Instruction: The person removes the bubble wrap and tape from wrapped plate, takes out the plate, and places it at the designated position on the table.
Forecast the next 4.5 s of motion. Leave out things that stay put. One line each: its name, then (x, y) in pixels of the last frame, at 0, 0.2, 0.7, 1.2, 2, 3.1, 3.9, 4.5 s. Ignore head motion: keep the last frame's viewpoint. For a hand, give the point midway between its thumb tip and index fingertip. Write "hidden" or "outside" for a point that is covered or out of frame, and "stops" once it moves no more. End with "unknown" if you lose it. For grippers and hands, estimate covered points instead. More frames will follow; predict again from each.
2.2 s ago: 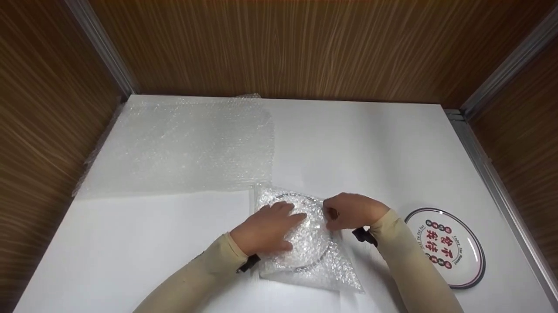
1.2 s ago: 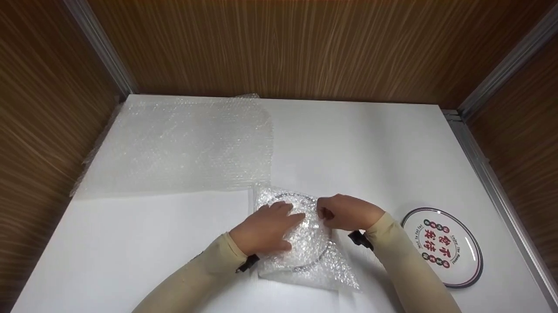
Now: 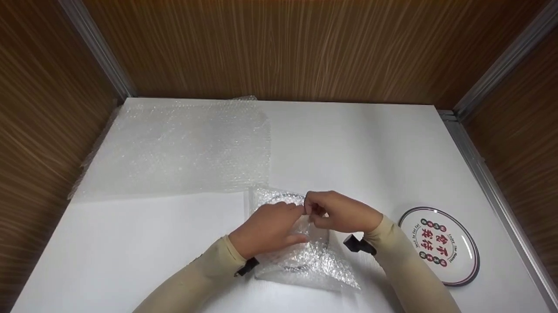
white plate with orange sunburst pattern: (296, 232) (296, 232) (296, 232) (294, 233) (307, 223) (315, 212) stops
folded bubble wrap sheet: (298, 238) (298, 238) (296, 239) (296, 238) (309, 230) (314, 217) stops
left hand: (311, 225) (311, 222) (296, 221) (304, 221) (306, 204) (300, 194) (310, 208) (295, 190)
right hand: (316, 216) (314, 214) (317, 231) (313, 243) (320, 225) (318, 226) (319, 223) (321, 222)

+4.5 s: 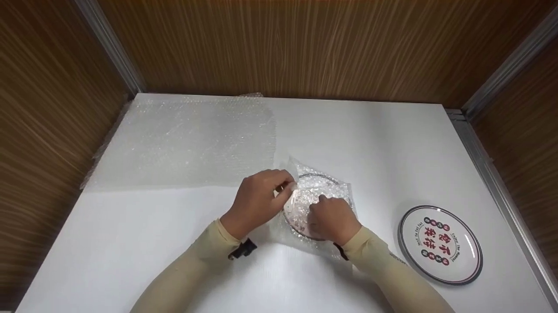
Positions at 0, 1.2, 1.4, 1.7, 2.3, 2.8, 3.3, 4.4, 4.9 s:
white plate with orange sunburst pattern: (316, 207) (314, 204) (314, 204) (314, 204) (314, 204) (313, 203) (296, 197) stops
folded bubble wrap sheet: (314, 210) (302, 203) (300, 202) (300, 202) (301, 202) (299, 201) (282, 199) stops
left hand: (297, 184) (232, 165) (229, 172) (226, 180) (253, 156) (267, 164) (242, 169) (290, 201) (289, 197)
right hand: (323, 217) (321, 216) (321, 216) (321, 216) (321, 216) (323, 213) (312, 218) (306, 216) (305, 213)

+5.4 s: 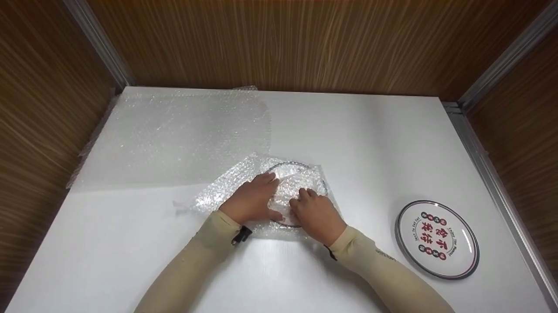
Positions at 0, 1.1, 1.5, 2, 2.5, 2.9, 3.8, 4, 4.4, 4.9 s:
right hand: (302, 207) (304, 208) (305, 209) (305, 209) (307, 209) (305, 211) (305, 212) (308, 211) (312, 208) (314, 202)

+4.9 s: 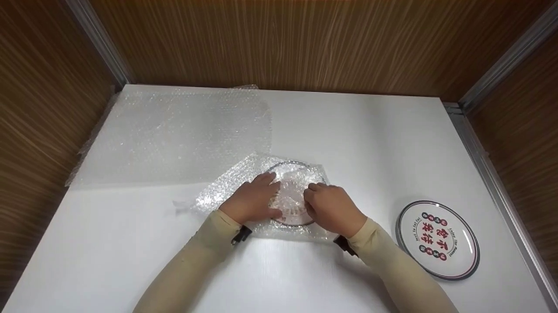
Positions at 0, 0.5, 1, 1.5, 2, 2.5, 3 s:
right hand: (315, 201) (319, 202) (319, 197) (325, 190) (323, 202) (332, 192) (338, 183)

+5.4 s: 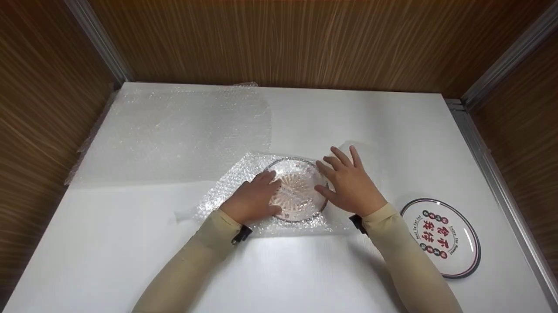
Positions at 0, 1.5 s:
right hand: (322, 174) (337, 173)

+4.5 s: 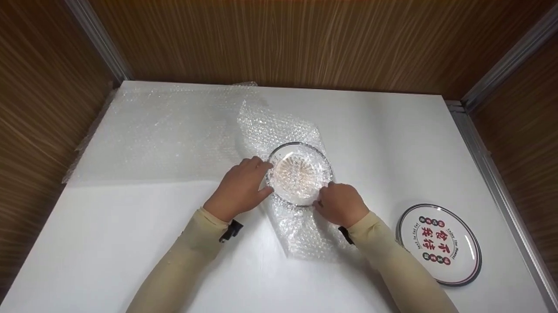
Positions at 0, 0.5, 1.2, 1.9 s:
left hand: (276, 176) (286, 187) (286, 193) unknown
right hand: (328, 202) (327, 204) (315, 201) (308, 194)

